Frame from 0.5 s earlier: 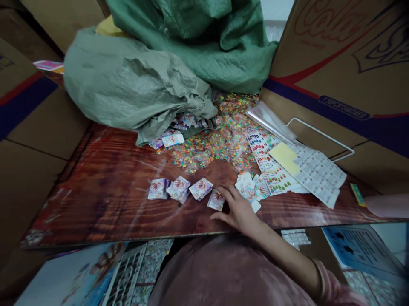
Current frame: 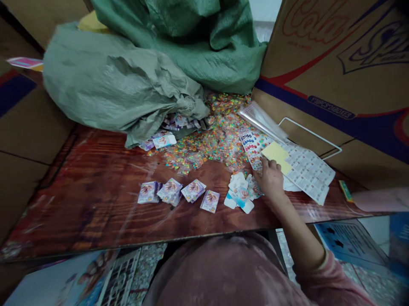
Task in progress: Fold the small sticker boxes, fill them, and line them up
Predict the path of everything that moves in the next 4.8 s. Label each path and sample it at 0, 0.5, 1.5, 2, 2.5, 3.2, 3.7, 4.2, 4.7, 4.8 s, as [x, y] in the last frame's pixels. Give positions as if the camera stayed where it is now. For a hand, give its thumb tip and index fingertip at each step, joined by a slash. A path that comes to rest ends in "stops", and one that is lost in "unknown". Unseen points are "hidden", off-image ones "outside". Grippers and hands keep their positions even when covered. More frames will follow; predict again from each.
colorful nail sticker sheet: [256, 156] [260, 167] [257, 184] [276, 163] [261, 181] [240, 190] [237, 193] [232, 188] [238, 185] [245, 183]
long white backing strip: hidden hidden hidden hidden [268, 130] [273, 152] stops
right hand: [256, 170]/[261, 160] [263, 167]/[270, 155] [273, 165]/[274, 154] [285, 162]/[287, 148] [282, 163]/[271, 158] [253, 183]/[247, 169] [250, 187]/[240, 175] [232, 198]/[231, 176] [239, 188]/[235, 183] [242, 185]/[241, 183]

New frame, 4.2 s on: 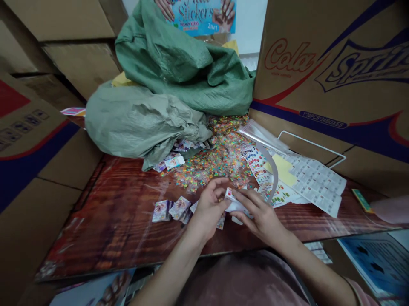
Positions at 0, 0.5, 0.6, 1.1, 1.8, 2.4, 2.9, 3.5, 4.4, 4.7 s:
small purple sticker box: hidden hidden hidden hidden [181, 166] [220, 201] [228, 223] [223, 214] [226, 213] [228, 213]
flat blue and white sticker box: [174, 161] [174, 161] [174, 161] [175, 163] [178, 186] stops
colorful nail sticker sheet: [235, 202] [240, 200] [247, 197] [242, 199] [239, 196] [237, 196] [237, 213] hidden hidden hidden
small clear packet of colorful candy: hidden hidden hidden hidden hidden hidden hidden hidden [246, 174] [239, 189]
left hand: [237, 200]/[228, 180] [223, 185]/[221, 181] [195, 169]/[194, 166] [175, 160]/[174, 154] [178, 175]/[177, 166] [217, 212]/[213, 197] [233, 225]/[232, 219] [224, 208]/[225, 214] [228, 207]/[229, 212] [229, 207]/[230, 212]
right hand: [235, 213]/[232, 192] [241, 203]/[237, 198] [244, 199]/[244, 197] [240, 203]/[238, 199] [237, 201]/[235, 197] [236, 197]/[233, 198] [242, 214]/[242, 215] [234, 178]/[234, 177] [246, 174]/[249, 171] [242, 188]/[241, 181]

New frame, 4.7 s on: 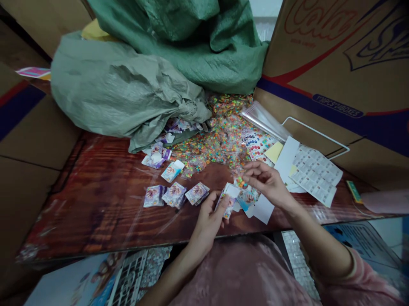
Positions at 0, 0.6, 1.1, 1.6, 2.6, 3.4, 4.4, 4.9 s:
small purple sticker box: [227, 202] [224, 203] [225, 202] [225, 204] [234, 206] [237, 223] [235, 217] [235, 217]
small clear packet of colorful candy: [240, 178] [231, 194] hidden hidden hidden hidden hidden hidden
left hand: [229, 196]/[229, 200] [233, 199]/[234, 193] [234, 201]/[234, 196] [235, 203]/[236, 198] [234, 201]/[238, 199] [241, 215]/[242, 210] [238, 214]/[234, 205] [236, 215]/[232, 207]
right hand: [245, 178]/[243, 169] [238, 199]/[226, 189] [237, 194]/[232, 175] [239, 196]/[243, 199] [238, 199]/[239, 183] [243, 211]/[239, 213] [243, 201]/[241, 204] [241, 207]/[240, 210]

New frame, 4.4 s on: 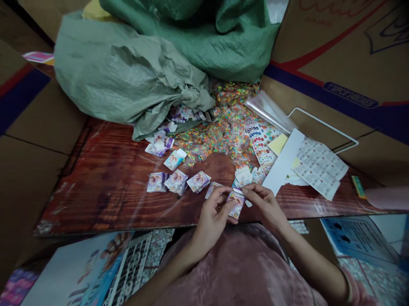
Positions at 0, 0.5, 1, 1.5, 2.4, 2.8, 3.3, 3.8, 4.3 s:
small purple sticker box: [235, 204] [234, 204] [235, 206] [237, 208] [230, 215] [215, 194] [212, 191] stops
left hand: [238, 201]/[234, 193] [236, 203]/[232, 195] [237, 203]/[233, 188] [239, 209]/[238, 190] [235, 208]/[227, 191] [208, 208]/[200, 196] [216, 203]/[207, 189] [214, 202]/[208, 190] [219, 202]/[203, 187]
right hand: [243, 189]/[241, 193] [241, 195]/[240, 198] [242, 199]/[239, 200] [244, 202]/[240, 203] [236, 216]/[227, 201] [219, 198]/[216, 183] [222, 188]/[219, 179] [225, 190]/[218, 189] [251, 185]/[250, 171]

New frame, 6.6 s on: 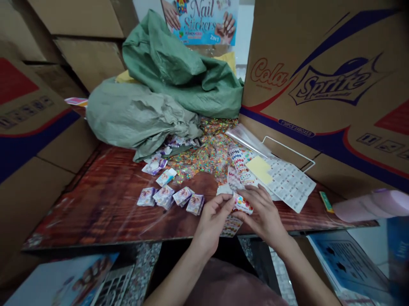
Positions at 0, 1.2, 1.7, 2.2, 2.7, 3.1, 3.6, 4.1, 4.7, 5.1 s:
colorful nail sticker sheet: [237, 211] [202, 246] [210, 228] [208, 223] [202, 222] [205, 223] [203, 216] [203, 219] [219, 210] [216, 208]
left hand: [236, 199]/[237, 200] [210, 234]/[210, 229] [211, 218]/[211, 222] [209, 219]/[203, 205] [198, 223]/[196, 204] [198, 222]/[201, 216] [192, 212]/[195, 214] [193, 214]/[195, 221] [144, 165]/[158, 158] [151, 167]/[150, 161]
right hand: [236, 213]/[236, 191] [210, 228]/[205, 224] [208, 232]/[207, 210] [205, 236]/[205, 211] [200, 229]/[195, 215] [202, 225]/[196, 225] [195, 218]/[194, 214] [195, 218]/[194, 227] [213, 210]/[214, 216] [211, 209]/[210, 213]

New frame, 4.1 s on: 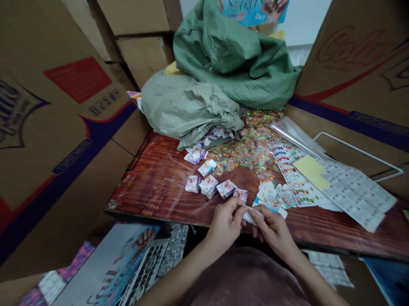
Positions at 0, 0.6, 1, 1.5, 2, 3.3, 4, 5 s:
small purple sticker box: hidden hidden [198, 150] [238, 209] [246, 220] [240, 214] [243, 226] [241, 223]
colorful nail sticker sheet: [252, 214] [266, 207] [262, 205] [254, 205] [261, 215] hidden hidden hidden
small clear packet of colorful candy: hidden hidden hidden hidden hidden [248, 203] [244, 215] hidden
left hand: [248, 208]/[247, 216] [189, 154]/[200, 148] [196, 156]/[195, 150] [239, 214]/[243, 202] [250, 222]/[247, 210] [243, 210]/[241, 207] [249, 221]/[247, 216] [247, 221]/[246, 217]
right hand: [251, 213]/[246, 221] [267, 207]/[265, 213] [263, 206]/[259, 210] [260, 210]/[255, 212] [260, 218]/[254, 221] [250, 200]/[247, 199] [252, 217]/[241, 207] [255, 227]/[245, 213]

